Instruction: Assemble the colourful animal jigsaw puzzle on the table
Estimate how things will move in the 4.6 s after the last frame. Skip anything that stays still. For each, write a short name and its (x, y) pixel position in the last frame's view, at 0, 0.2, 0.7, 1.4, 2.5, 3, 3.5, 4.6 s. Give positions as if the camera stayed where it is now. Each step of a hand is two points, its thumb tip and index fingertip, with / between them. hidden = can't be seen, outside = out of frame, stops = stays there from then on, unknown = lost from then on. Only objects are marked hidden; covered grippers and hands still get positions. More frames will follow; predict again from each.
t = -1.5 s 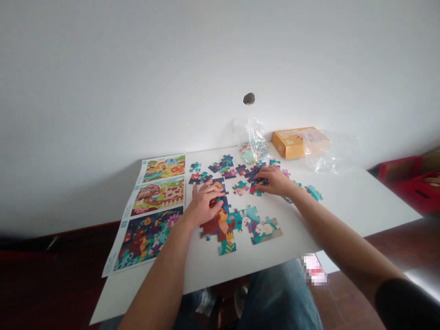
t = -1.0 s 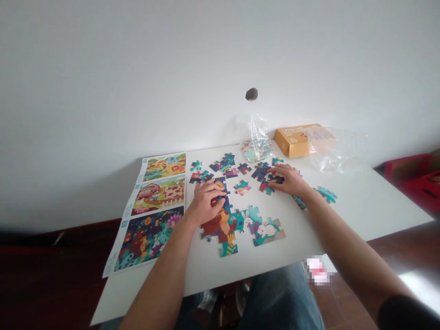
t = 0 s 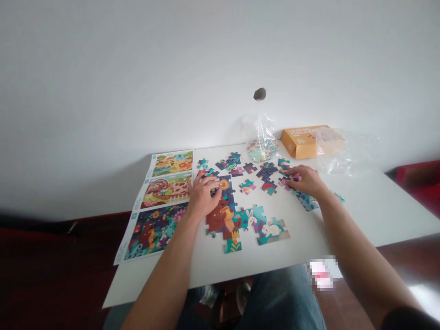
left hand: (219, 189)/(222, 185) (224, 192)/(225, 183) (231, 197)/(227, 182) (227, 194)/(226, 178) (208, 186)/(212, 182) (210, 185)/(211, 180) (208, 184)/(209, 180) (213, 184)/(213, 182)
right hand: (286, 180)/(287, 174) (284, 180)/(283, 176) (260, 201)/(255, 193) (252, 209)/(246, 201) (277, 177)/(271, 174) (287, 176)/(282, 172) (281, 180)/(276, 176) (248, 187)/(246, 180)

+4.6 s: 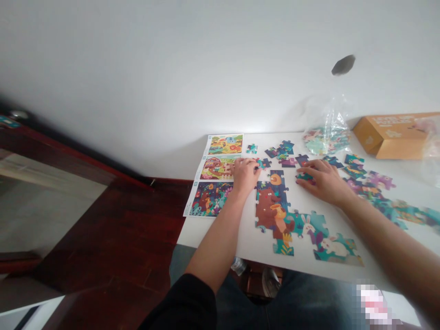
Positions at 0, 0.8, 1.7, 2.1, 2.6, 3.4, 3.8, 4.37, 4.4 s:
teal and navy puzzle piece: (265, 163) (265, 161) (262, 169) (266, 170) (265, 172) (266, 172) (265, 171) (263, 164) (263, 164)
left hand: (260, 170)/(260, 168) (258, 167)/(259, 165) (255, 163)/(260, 159) (258, 166)/(263, 163) (257, 169)/(262, 166) (261, 174)/(263, 168) (261, 174)/(264, 167) (257, 166)/(261, 165) (257, 165)/(262, 164)
right hand: (299, 181)/(297, 172) (304, 179)/(300, 172) (288, 198)/(277, 186) stops

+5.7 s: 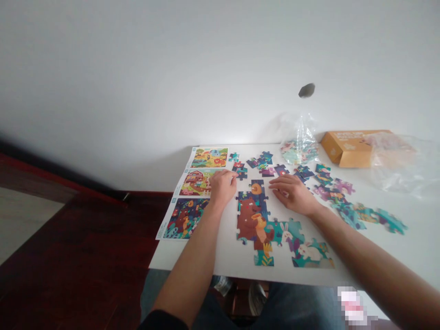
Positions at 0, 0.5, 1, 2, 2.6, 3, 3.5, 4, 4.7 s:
dark purple puzzle piece with a red spot: hidden hidden (298, 176) (286, 173) (286, 174) (245, 185) (230, 197) stops
left hand: (233, 178)/(238, 177) (252, 192)/(255, 190) (253, 194)/(256, 190) (236, 176)/(240, 174) (245, 178)/(248, 175) (243, 178)/(247, 175) (230, 189)/(235, 190) (234, 195)/(236, 193) (233, 203)/(236, 193)
right hand: (275, 191)/(269, 190) (304, 189)/(312, 189) (284, 194)/(295, 194) (287, 178)/(286, 176) (284, 179)/(287, 168) (259, 211)/(254, 192) (260, 217)/(254, 201) stops

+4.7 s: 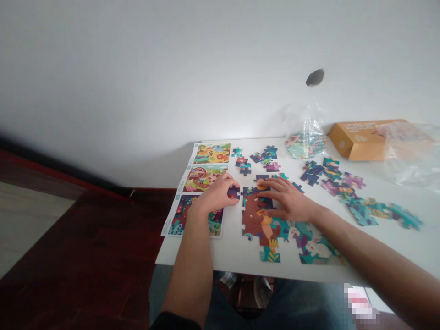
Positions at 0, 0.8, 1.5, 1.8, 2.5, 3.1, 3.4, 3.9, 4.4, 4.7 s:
red, teal and navy puzzle piece: (295, 191) (295, 191) (295, 191) (295, 191) (295, 191) (295, 191) (294, 190) (295, 185) (283, 181) (293, 191)
left hand: (237, 199)/(240, 189) (240, 191)/(243, 190) (238, 191)/(241, 189) (237, 189)/(239, 187) (239, 188)/(240, 188) (245, 193)/(249, 185) (251, 187)/(258, 184) (258, 187)/(262, 188) (257, 183)/(261, 182) (231, 171)/(235, 167)
right hand: (265, 213)/(258, 197) (266, 214)/(258, 197) (266, 214)/(258, 197) (267, 214)/(258, 197) (267, 213)/(258, 197) (301, 172)/(295, 171) (296, 197)/(291, 183) (290, 191)/(295, 183) (288, 181)/(283, 175) (293, 186)/(287, 186)

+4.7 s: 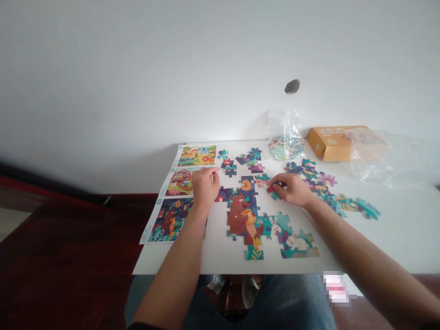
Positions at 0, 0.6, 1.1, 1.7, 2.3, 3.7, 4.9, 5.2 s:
red mushroom puzzle piece: (228, 163) (232, 166) (224, 166) (224, 165) (219, 165) (219, 206) stops
left hand: (216, 173)/(221, 170) (226, 178)/(233, 170) (218, 175)/(226, 168) (222, 171)/(225, 162) (220, 168)/(220, 156) (217, 211)/(222, 210) (218, 216)/(226, 210) (217, 215)/(225, 207)
right hand: (276, 186)/(270, 186) (270, 190)/(264, 187) (269, 190)/(262, 188) stops

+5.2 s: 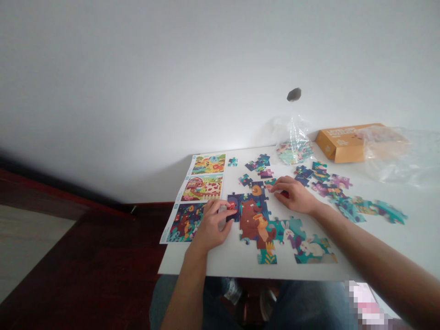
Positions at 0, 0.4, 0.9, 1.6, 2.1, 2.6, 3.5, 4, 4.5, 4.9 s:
left hand: (229, 219)/(237, 211) (227, 217)/(233, 206) (230, 218)/(234, 209) (231, 218)/(236, 210) (241, 179)/(244, 174) (241, 186)/(243, 182) stops
right hand: (277, 194)/(271, 194) (277, 194)/(271, 194) (276, 197)/(271, 195) (271, 216)/(262, 209) (276, 189)/(273, 181) (279, 184)/(275, 182) (274, 187)/(270, 182) stops

